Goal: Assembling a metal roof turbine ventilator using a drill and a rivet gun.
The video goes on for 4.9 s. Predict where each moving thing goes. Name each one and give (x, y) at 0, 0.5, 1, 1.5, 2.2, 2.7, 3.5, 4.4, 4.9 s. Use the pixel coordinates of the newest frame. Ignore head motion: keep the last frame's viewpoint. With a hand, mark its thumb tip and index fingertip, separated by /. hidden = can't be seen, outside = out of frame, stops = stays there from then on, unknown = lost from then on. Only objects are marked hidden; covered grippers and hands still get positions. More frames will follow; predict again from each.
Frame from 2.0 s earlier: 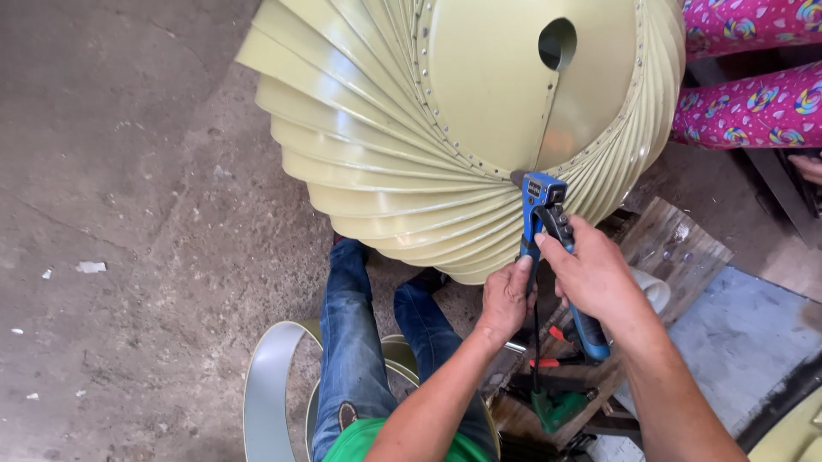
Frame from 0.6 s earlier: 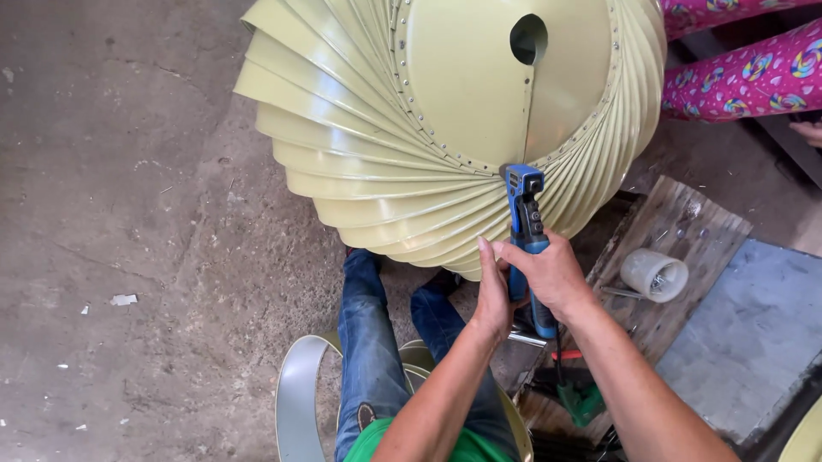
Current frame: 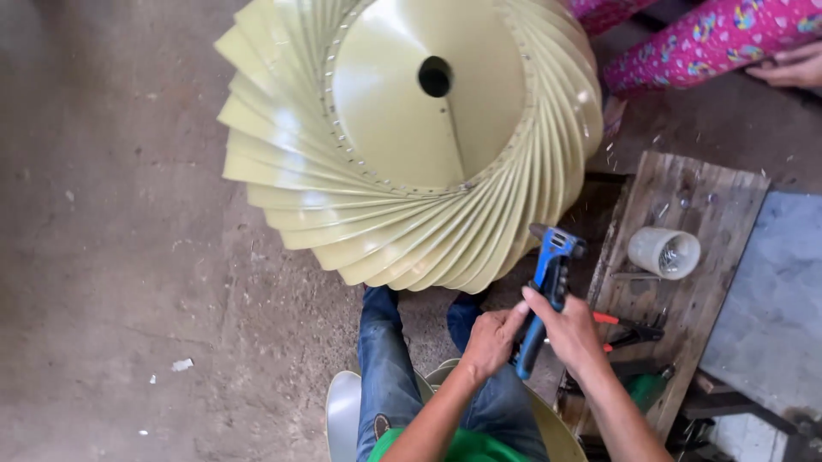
blue hand rivet gun: (546, 289) (622, 342) (661, 305) stops
metal hammer with flat triangular head: (636, 276) (636, 276) (636, 276) (596, 257) (496, 209) (475, 200) (524, 210) (518, 198) (522, 191)
left hand: (522, 304)/(517, 329) (537, 286)/(524, 289) (535, 324)/(519, 326) (443, 235)/(415, 214) (395, 167)/(358, 156) (392, 167)/(358, 157) stops
right hand: (529, 294)/(536, 312) (627, 334)/(624, 338) (643, 314)/(639, 317) (674, 305)/(669, 315) (511, 228)/(522, 220) (499, 209)/(516, 199) (511, 214)/(507, 188) (506, 209)/(527, 204) (523, 211)/(532, 204)

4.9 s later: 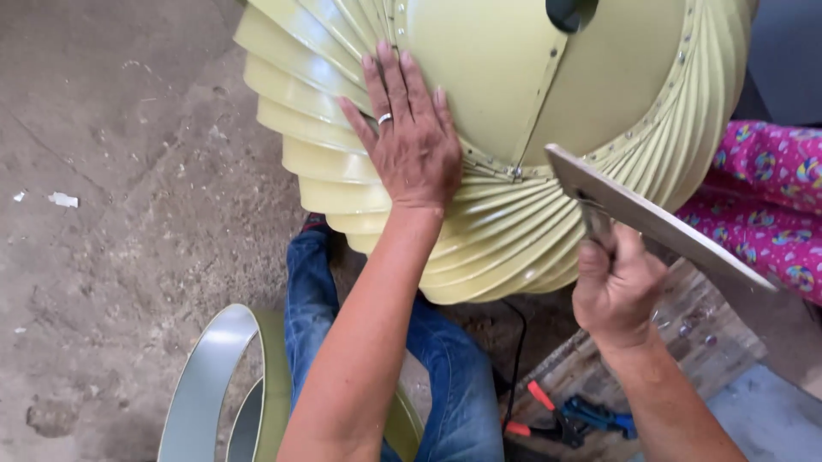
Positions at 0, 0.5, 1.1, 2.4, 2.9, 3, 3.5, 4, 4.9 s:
metal hammer with flat triangular head: (610, 212) (566, 329) (481, 215) (364, 182) (330, 188) (429, 197) (451, 199) (521, 261) (535, 265)
left hand: (438, 98)/(402, 57) (482, 185)/(494, 161) (409, 60)/(406, 10) (374, 51)/(399, 21) (370, 50)/(396, 20) (372, 52)/(397, 24) (371, 50)/(395, 23) (370, 46)/(394, 18) (365, 44)/(389, 16)
right hand: (576, 242)/(584, 240) (572, 370)/(563, 372) (497, 268)/(464, 282) (418, 231)/(434, 218) (384, 234)/(393, 242) (444, 238)/(441, 246) (451, 245)/(412, 249) (474, 244)/(444, 256) (524, 270)/(493, 284)

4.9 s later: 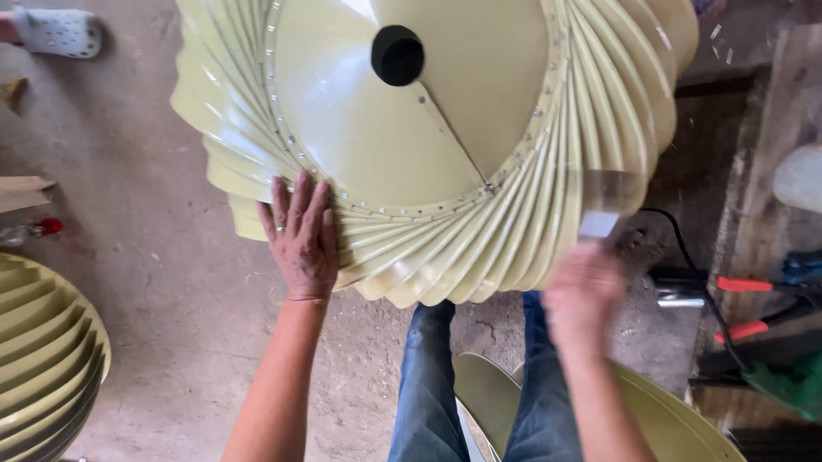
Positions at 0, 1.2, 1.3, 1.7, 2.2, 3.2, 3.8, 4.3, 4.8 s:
metal hammer with flat triangular head: (601, 205) (435, 278) (412, 262) (441, 244) (671, 306) (795, 226) stops
green electric drill: (789, 390) (789, 390) (789, 390) (789, 390) (789, 390) (789, 390) (778, 381) (780, 364) (786, 315)
left hand: (325, 205)/(322, 177) (330, 206)/(326, 178) (328, 204)/(325, 176) (327, 205)/(324, 177) (436, 226)/(426, 191) (487, 232)/(450, 203) (456, 231)/(426, 203) (408, 214)/(381, 200) (345, 163)/(304, 153)
right hand: (577, 245)/(562, 274) (439, 315)/(449, 312) (431, 305)/(442, 265) (456, 285)/(470, 280) (667, 314)/(667, 320) (784, 318)/(780, 327) outside/(798, 409) outside/(806, 327) (789, 381)/(808, 283)

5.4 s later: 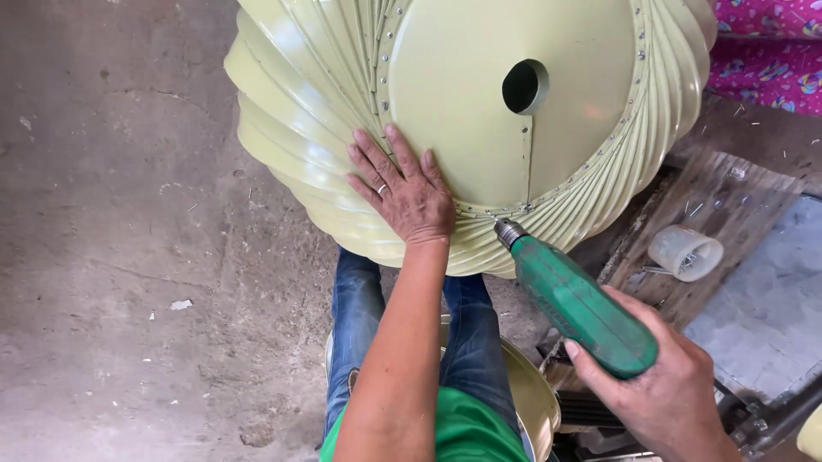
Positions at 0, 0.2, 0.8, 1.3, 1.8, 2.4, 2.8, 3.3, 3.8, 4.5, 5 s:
green electric drill: (581, 305) (562, 303) (545, 306) (533, 303) (534, 305) (543, 313) (527, 311) (522, 301) (510, 302) (502, 289) (586, 365)
right hand: (572, 351)/(606, 292) (555, 347)/(589, 283) (548, 340)/(576, 271) (540, 339)/(563, 268) (537, 340)/(560, 268) (546, 360)/(573, 284) (531, 355)/(561, 278) (525, 338)/(551, 264) (515, 347)/(539, 265) (502, 340)/(530, 254) (606, 412)/(646, 353)

